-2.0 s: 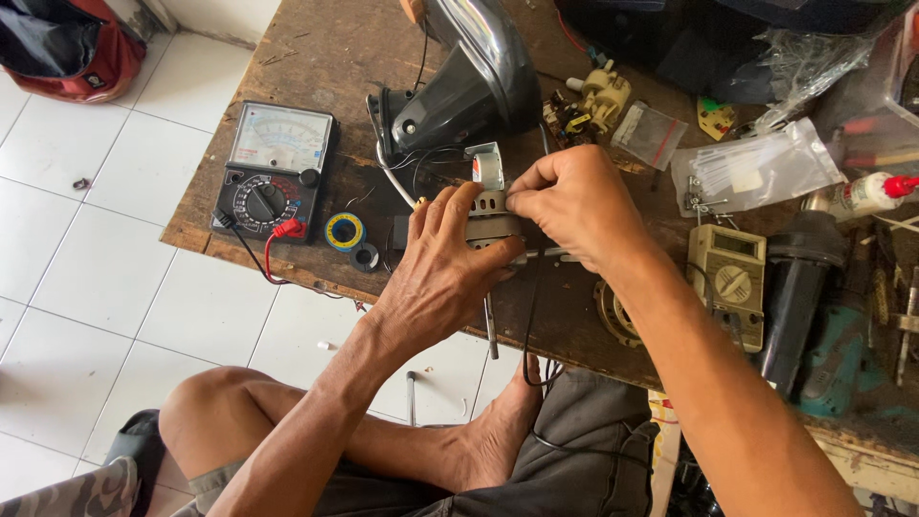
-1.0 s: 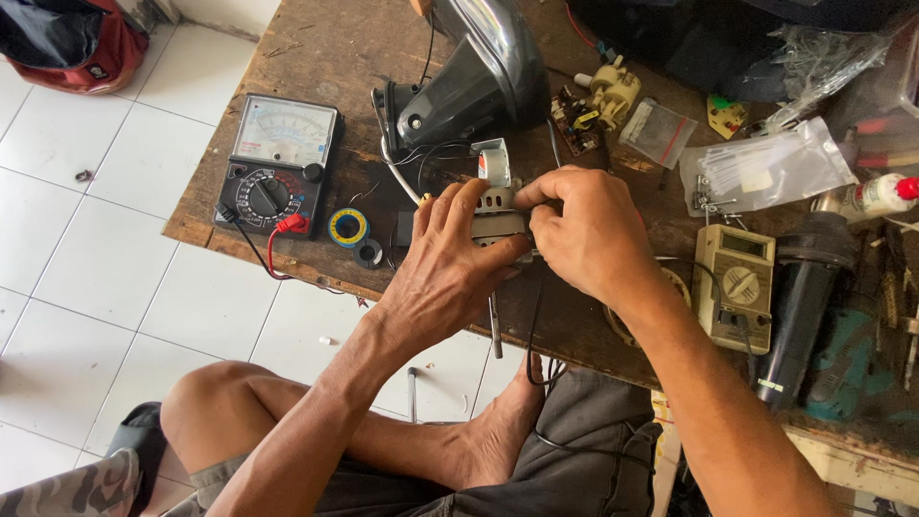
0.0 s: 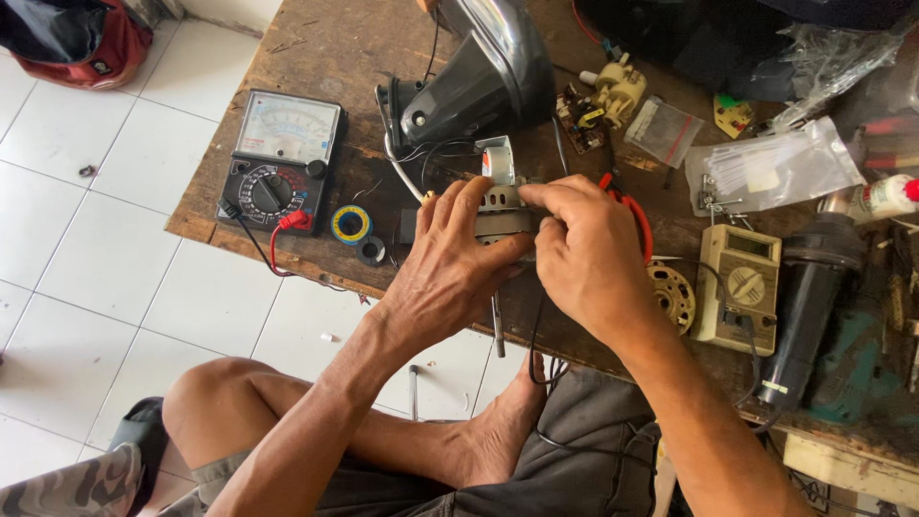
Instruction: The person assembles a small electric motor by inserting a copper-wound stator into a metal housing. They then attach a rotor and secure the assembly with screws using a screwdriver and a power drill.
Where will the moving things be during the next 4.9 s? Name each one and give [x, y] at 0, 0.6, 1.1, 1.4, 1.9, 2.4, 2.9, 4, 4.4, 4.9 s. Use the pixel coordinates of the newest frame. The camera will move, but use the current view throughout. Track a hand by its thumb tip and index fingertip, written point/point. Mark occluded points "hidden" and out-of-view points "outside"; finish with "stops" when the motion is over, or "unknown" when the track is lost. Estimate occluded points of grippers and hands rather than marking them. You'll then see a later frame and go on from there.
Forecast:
left hand: [512, 260]/[522, 244] [511, 261]/[527, 244] [512, 262]/[529, 241] [514, 264]/[527, 244] [515, 259]/[526, 241] [509, 263]/[525, 240] [513, 261]/[530, 239] [498, 269]/[464, 209] [489, 270]/[456, 217] [487, 272]/[452, 215]
right hand: [557, 220]/[521, 189] [563, 223]/[533, 183] [579, 224]/[544, 169] [573, 233]/[533, 178] [570, 236]/[537, 169] [560, 233]/[545, 162] [555, 258]/[546, 189] [664, 218]/[670, 193] [737, 215]/[735, 202] [599, 232]/[597, 220]

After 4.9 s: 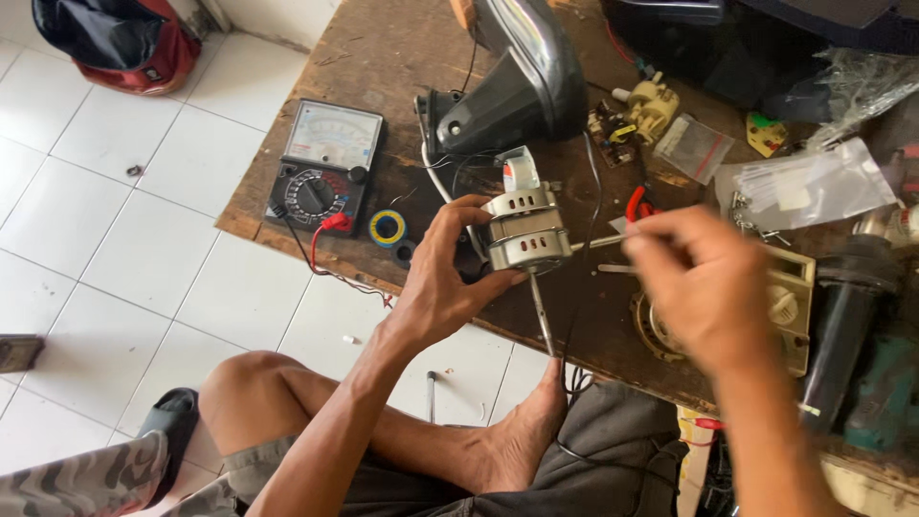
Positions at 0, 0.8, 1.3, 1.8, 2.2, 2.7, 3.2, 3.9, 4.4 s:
silver electric motor with shaft: [526, 230] [519, 223] [531, 237] [529, 236] [525, 236] [504, 246] [500, 241] [531, 224] [528, 228]
long metal screw: [626, 238] hidden hidden hidden hidden [485, 242] [482, 240] hidden hidden
left hand: [519, 276]/[488, 220] [503, 275]/[494, 221] [506, 250]/[499, 222] [503, 254]/[487, 229] [501, 257]/[483, 232] [491, 265]/[475, 241] [490, 258]/[475, 231] [526, 226]/[504, 214] [510, 234]/[498, 212]
right hand: [631, 241]/[629, 230] [497, 257]/[513, 256] [689, 190]/[689, 189] [755, 225]/[747, 225] [678, 174]/[683, 165] [489, 205]/[467, 199] [492, 192]/[474, 190] [494, 335]/[485, 298] [482, 296]/[478, 285]

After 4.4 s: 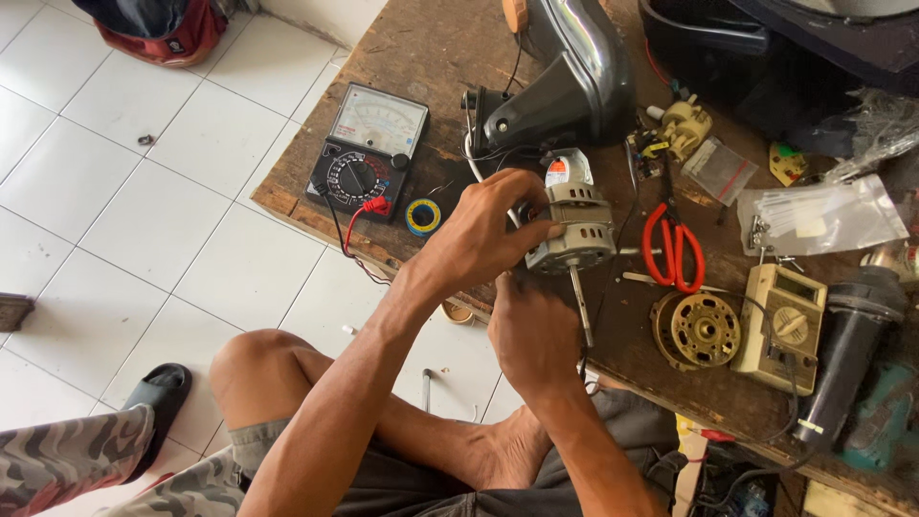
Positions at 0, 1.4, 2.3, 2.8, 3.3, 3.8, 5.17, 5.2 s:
silver electric motor with shaft: [574, 225] [557, 241] [559, 231] [571, 226] [587, 225] [586, 226] [592, 226] [594, 228]
left hand: [556, 230]/[546, 209] [538, 248]/[520, 221] [553, 249]/[545, 211] [558, 243]/[551, 214] [577, 251]/[569, 213] [581, 273]/[568, 212] [588, 267]/[569, 210] [589, 267]/[569, 210]
right hand: [513, 291]/[509, 279] [529, 212]/[538, 229] [561, 242]/[548, 205] [567, 255]/[570, 238] [582, 246]/[594, 240] [585, 260]/[581, 248] [864, 470]/outside [865, 481]/outside

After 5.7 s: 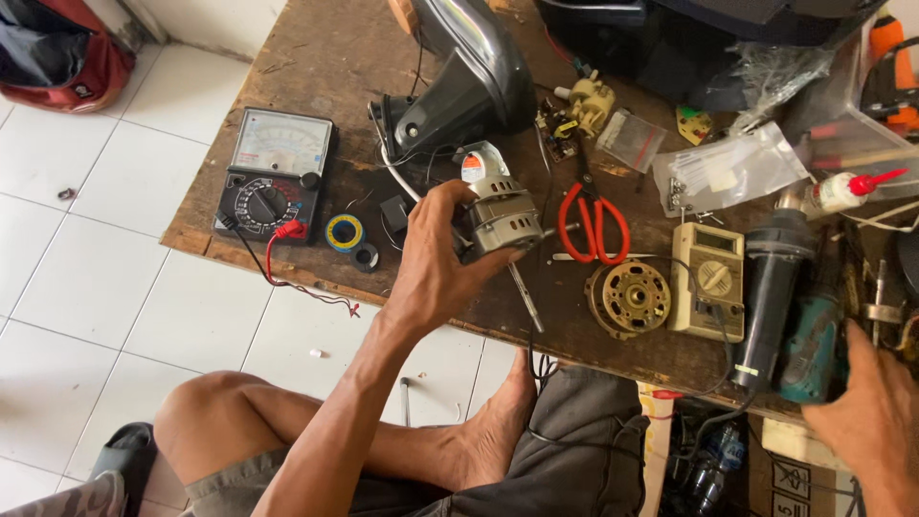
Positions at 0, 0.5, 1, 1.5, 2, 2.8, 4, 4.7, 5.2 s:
silver electric motor with shaft: [501, 215] [501, 212] [502, 212] [504, 211] [505, 211] [504, 210] [496, 210] [482, 221] [478, 224]
teal cordless power drill: [814, 345] [840, 444] [567, 407] [575, 407] [565, 405] [572, 398] [841, 356] [823, 333] [823, 333]
left hand: [517, 252]/[474, 199] [516, 250]/[473, 197] [517, 250]/[474, 199] [511, 250]/[475, 197] [515, 248]/[475, 198] [509, 250]/[478, 194] [528, 261]/[514, 186] [482, 265]/[451, 188] [465, 308]/[448, 275]
right hand: [808, 398]/[860, 320] [839, 409]/[822, 392] [529, 415]/[573, 373] [539, 415]/[531, 399] [532, 423]/[519, 409] [538, 427]/[546, 401] [842, 406]/[830, 381] unknown

